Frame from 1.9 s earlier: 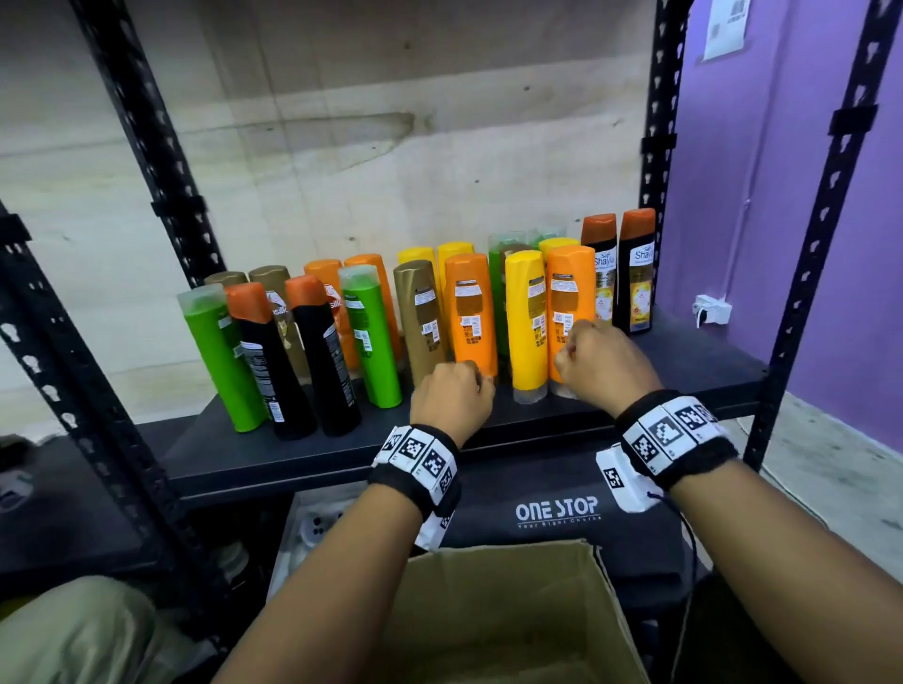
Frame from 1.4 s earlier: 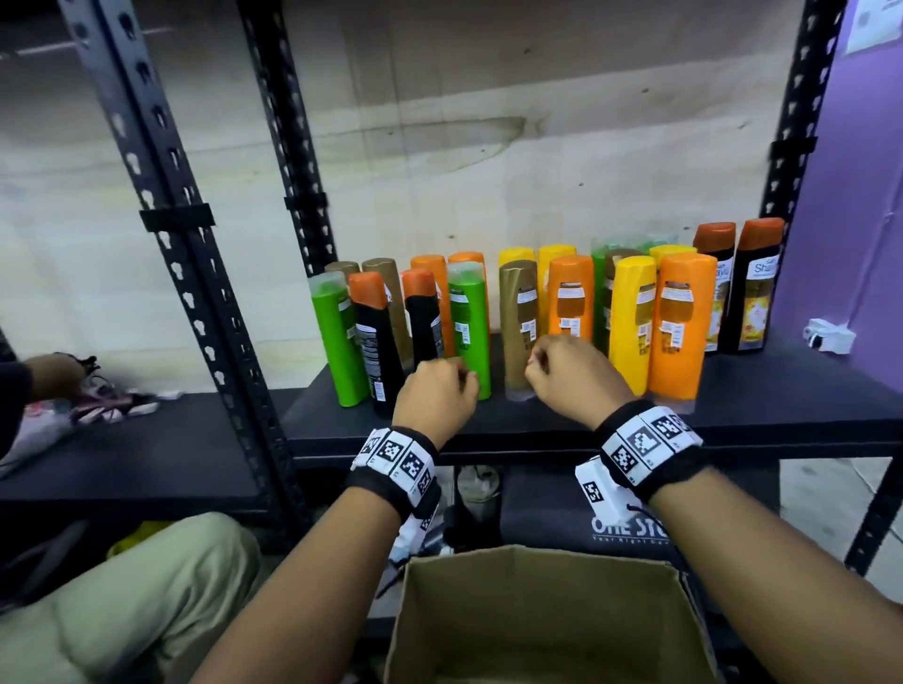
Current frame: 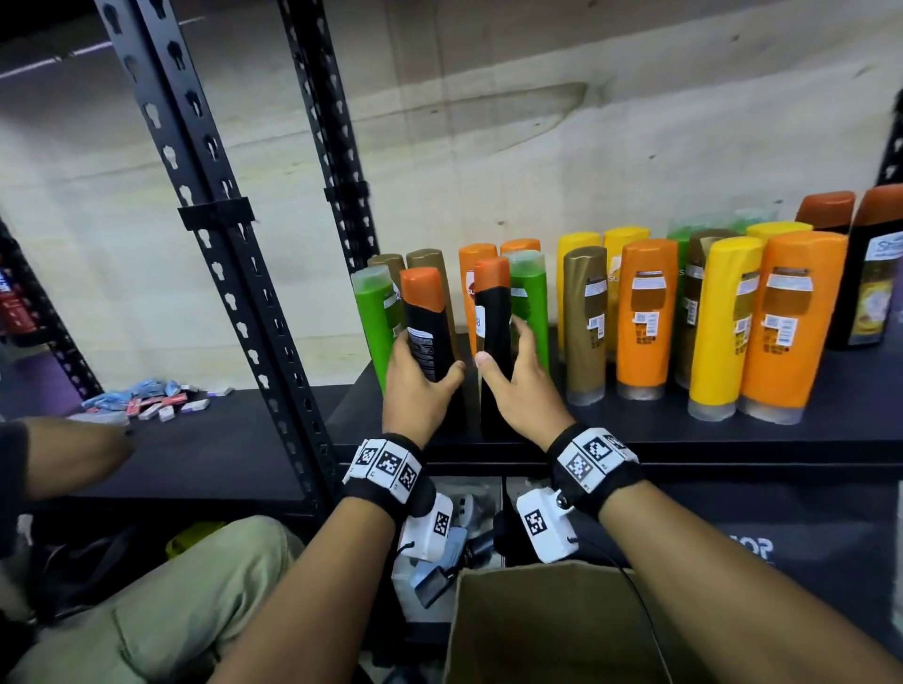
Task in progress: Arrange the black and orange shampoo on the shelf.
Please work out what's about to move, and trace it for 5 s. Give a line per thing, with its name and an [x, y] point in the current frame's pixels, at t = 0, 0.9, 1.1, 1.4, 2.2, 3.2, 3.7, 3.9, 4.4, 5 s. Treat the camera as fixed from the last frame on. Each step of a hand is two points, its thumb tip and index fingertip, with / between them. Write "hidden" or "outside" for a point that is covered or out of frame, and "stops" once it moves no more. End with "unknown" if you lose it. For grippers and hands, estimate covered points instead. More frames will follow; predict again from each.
black shampoo bottle with orange cap: [429, 338] [647, 303] [723, 302] [848, 307] outside outside outside outside outside outside
black shampoo bottle with orange cap: [494, 330] [748, 304] [869, 292] outside outside outside outside stops
left hand: [462, 362]/[420, 331] [688, 328]/[638, 284] [776, 324]/[707, 274] outside/[830, 276] outside outside/[882, 290] outside/[863, 310] outside/[879, 307] outside/[877, 303] outside/[879, 292]
right hand: [481, 353]/[511, 314] [733, 305]/[758, 258] [852, 289]/[887, 234] outside outside outside outside outside outside outside

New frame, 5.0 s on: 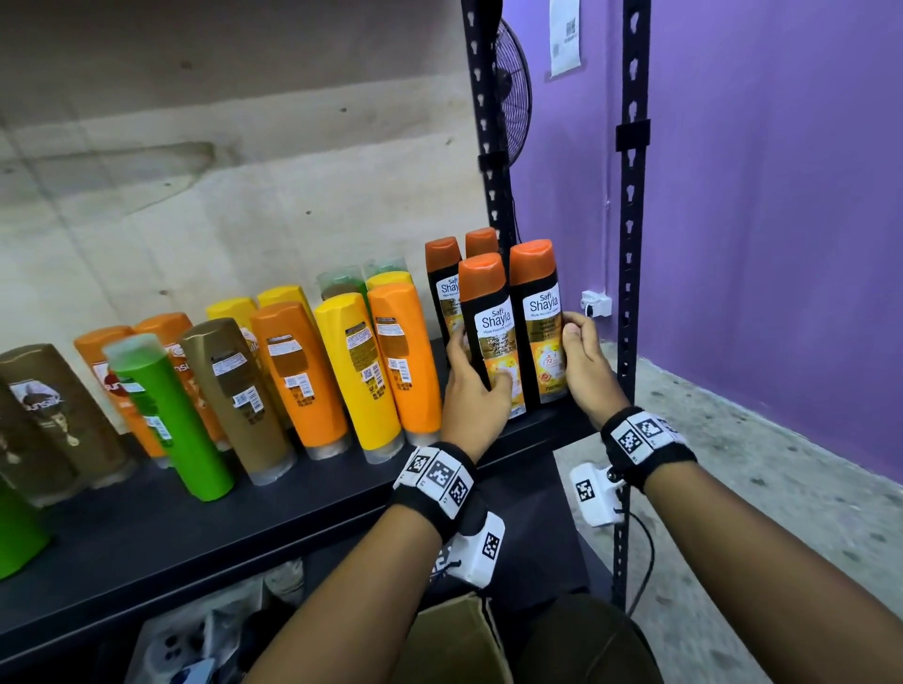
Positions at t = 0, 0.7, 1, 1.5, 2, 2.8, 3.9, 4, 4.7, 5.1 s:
black shampoo bottle with orange cap: [492, 338] [491, 338] [492, 337] [477, 313] [466, 303] [462, 300] [453, 309] stops
black shampoo bottle with orange cap: [539, 323] [540, 324] [540, 323] [516, 308] [506, 301] stops
left hand: [505, 371]/[461, 323] [514, 336]/[459, 279] [507, 347]/[458, 292] [495, 334]/[447, 283] [486, 326]/[439, 279] [485, 323]/[433, 280] [497, 342]/[489, 333] [506, 342]/[501, 350] [392, 378]/[386, 405] [375, 386]/[339, 373]
right hand: [571, 325]/[557, 317] [523, 324]/[546, 250] [526, 330]/[541, 270] [503, 314]/[525, 260] [492, 307]/[512, 256] [485, 307]/[506, 256] [507, 317]/[516, 307] [511, 322]/[516, 326] [445, 361]/[452, 367] [401, 373]/[428, 335]

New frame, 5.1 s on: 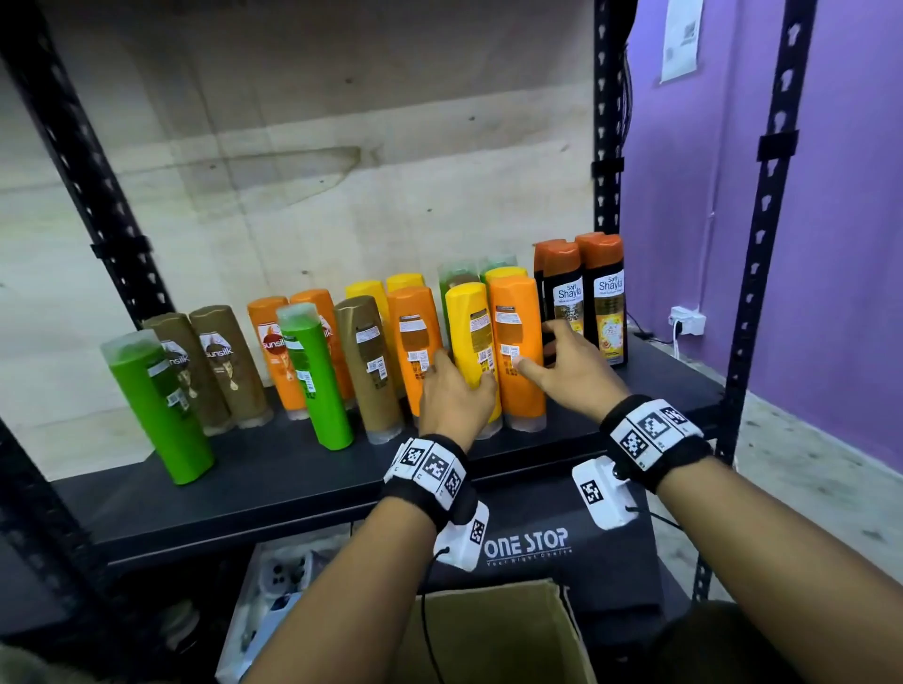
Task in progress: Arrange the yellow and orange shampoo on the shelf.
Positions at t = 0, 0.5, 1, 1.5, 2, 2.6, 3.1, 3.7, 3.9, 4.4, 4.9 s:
yellow shampoo bottle: [474, 355] [461, 359] [414, 365] [403, 371] [420, 371] [427, 369] [488, 344] [590, 344] [595, 340] [595, 323] [596, 323]
orange shampoo bottle: [518, 353] [517, 354] [480, 361] [462, 363] stops
yellow shampoo bottle: [505, 274] [505, 274] [505, 274] [505, 274] [505, 274] [512, 336] [562, 335] [654, 340] [655, 337] [653, 320] [656, 318]
left hand: [490, 368]/[456, 353] [481, 363]/[453, 356] [433, 366]/[407, 358] [425, 371]/[401, 360] [441, 373]/[418, 363] [448, 370]/[426, 359] [509, 346]/[484, 329] [608, 349]/[577, 341] [614, 347]/[583, 338] [613, 335]/[577, 320] [607, 340]/[579, 327]
right hand: [514, 359]/[538, 327] [510, 358]/[529, 340] [473, 362]/[492, 339] [453, 369]/[475, 344] [504, 343]/[528, 308] [501, 338]/[521, 317] [552, 332]/[568, 310] [642, 342]/[662, 319] [642, 342]/[665, 316] [646, 325]/[667, 307] [654, 354]/[682, 328]

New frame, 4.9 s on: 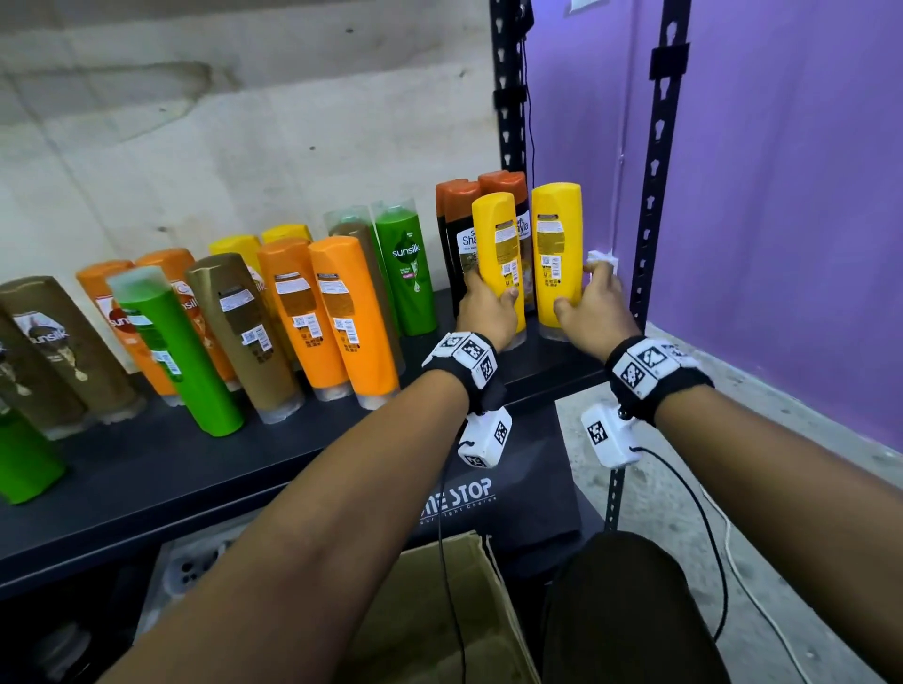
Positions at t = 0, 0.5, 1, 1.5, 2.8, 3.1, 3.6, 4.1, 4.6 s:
orange shampoo bottle: [356, 322] [356, 322] [356, 322] [353, 318] [307, 333] stops
gold-brown shampoo bottle: [378, 279] [378, 279] [378, 279] [378, 279] [379, 311] [397, 316] [333, 317] [225, 369] [213, 384]
left hand: [513, 287]/[485, 275] [495, 340]/[490, 354] [387, 329]/[375, 337] [391, 340]/[318, 313] [343, 357]/[277, 328] [336, 357]/[268, 329] [316, 393]/[291, 376] [244, 455]/[237, 446] [239, 479]/[221, 439]
right hand: [559, 299]/[586, 269] [540, 321]/[546, 319] [464, 333]/[468, 342] [430, 351]/[435, 358] [384, 317]/[397, 296] [401, 320]/[412, 300] [343, 320]/[358, 288] [240, 381]/[265, 338] [220, 396]/[254, 354]

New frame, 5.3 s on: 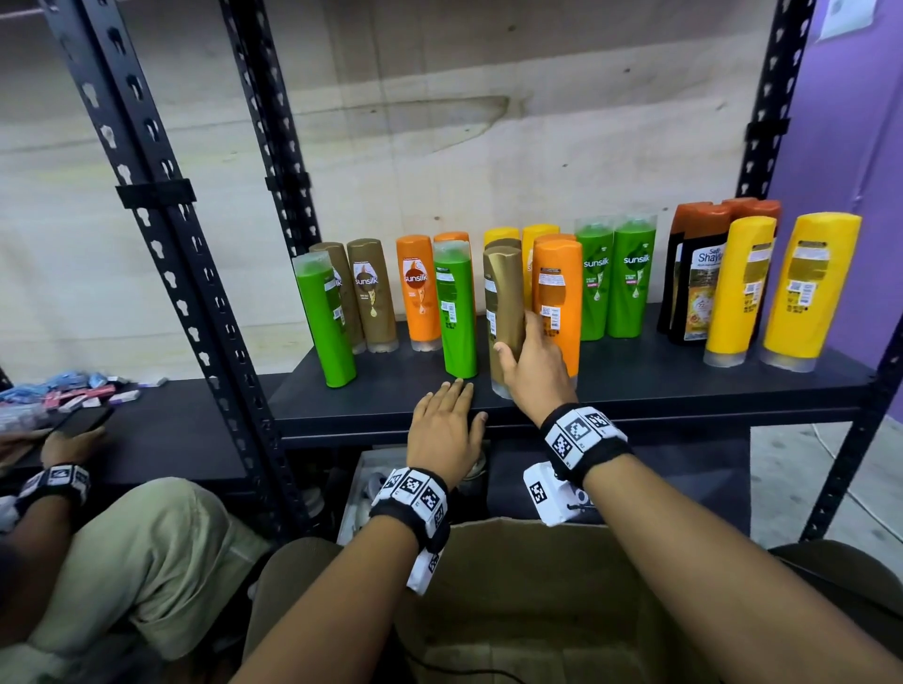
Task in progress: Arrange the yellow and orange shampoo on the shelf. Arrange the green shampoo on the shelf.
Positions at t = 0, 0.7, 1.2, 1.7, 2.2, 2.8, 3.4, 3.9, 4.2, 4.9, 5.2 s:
green shampoo bottle: [326, 320] [326, 320] [326, 320] [324, 319] [323, 322] [320, 332] [326, 334] [397, 314] [488, 294] [616, 304] [620, 313]
green shampoo bottle: [456, 310] [456, 310] [456, 310] [447, 347] [447, 327] [416, 322] [422, 327] [476, 310] [553, 290] [694, 290] [691, 312]
left hand: [480, 410]/[468, 380] [432, 370]/[425, 379] [331, 291]/[310, 267] [329, 307]/[298, 265] [320, 316]/[293, 261] [326, 320]/[271, 286] [341, 330]/[335, 330] [413, 312]/[408, 312] [506, 297]/[502, 284] [646, 306]/[635, 290] [651, 315]/[636, 304]
right hand: [501, 342]/[524, 313] [455, 323]/[459, 332] [409, 284]/[428, 245] [422, 281]/[423, 249] [435, 276]/[436, 242] [396, 289]/[427, 244] [393, 327]/[407, 318] [447, 305]/[458, 290] [529, 284]/[540, 273] [673, 281]/[686, 269] [673, 297]/[687, 283]

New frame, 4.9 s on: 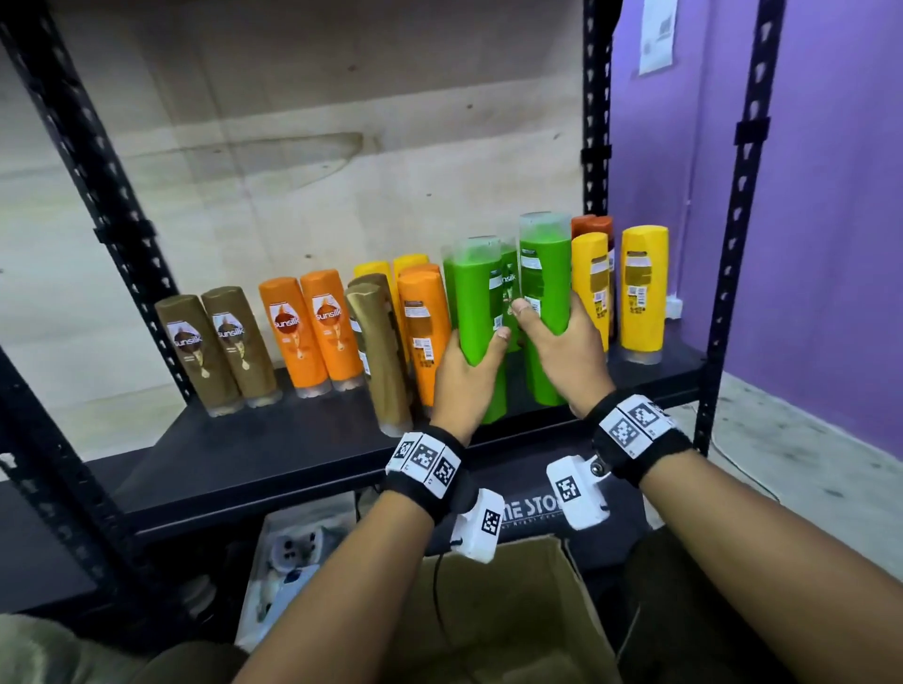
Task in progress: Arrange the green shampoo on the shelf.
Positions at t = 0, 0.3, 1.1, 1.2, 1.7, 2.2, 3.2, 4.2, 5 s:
green shampoo bottle: [480, 329] [490, 335] [485, 331] [486, 331] [486, 332] [499, 331] [494, 333] [487, 319] [472, 306]
green shampoo bottle: [546, 307] [551, 324] [536, 324] [537, 324] [531, 323] [540, 322] [539, 322] [530, 315] [511, 301]
left hand: [501, 330]/[492, 315] [511, 335]/[500, 326] [505, 336]/[486, 332] [498, 337]/[483, 331] [477, 339]/[471, 329] [510, 354]/[485, 328] [515, 364]/[469, 332] [502, 342]/[457, 302] [492, 333]/[447, 295]
right hand: [518, 304]/[531, 290] [527, 316]/[540, 301] [554, 314]/[538, 303] [553, 314]/[546, 305] [524, 326]/[529, 314] [535, 321]/[532, 310] [523, 330]/[551, 290] [514, 319]/[549, 267] [500, 307]/[528, 265]

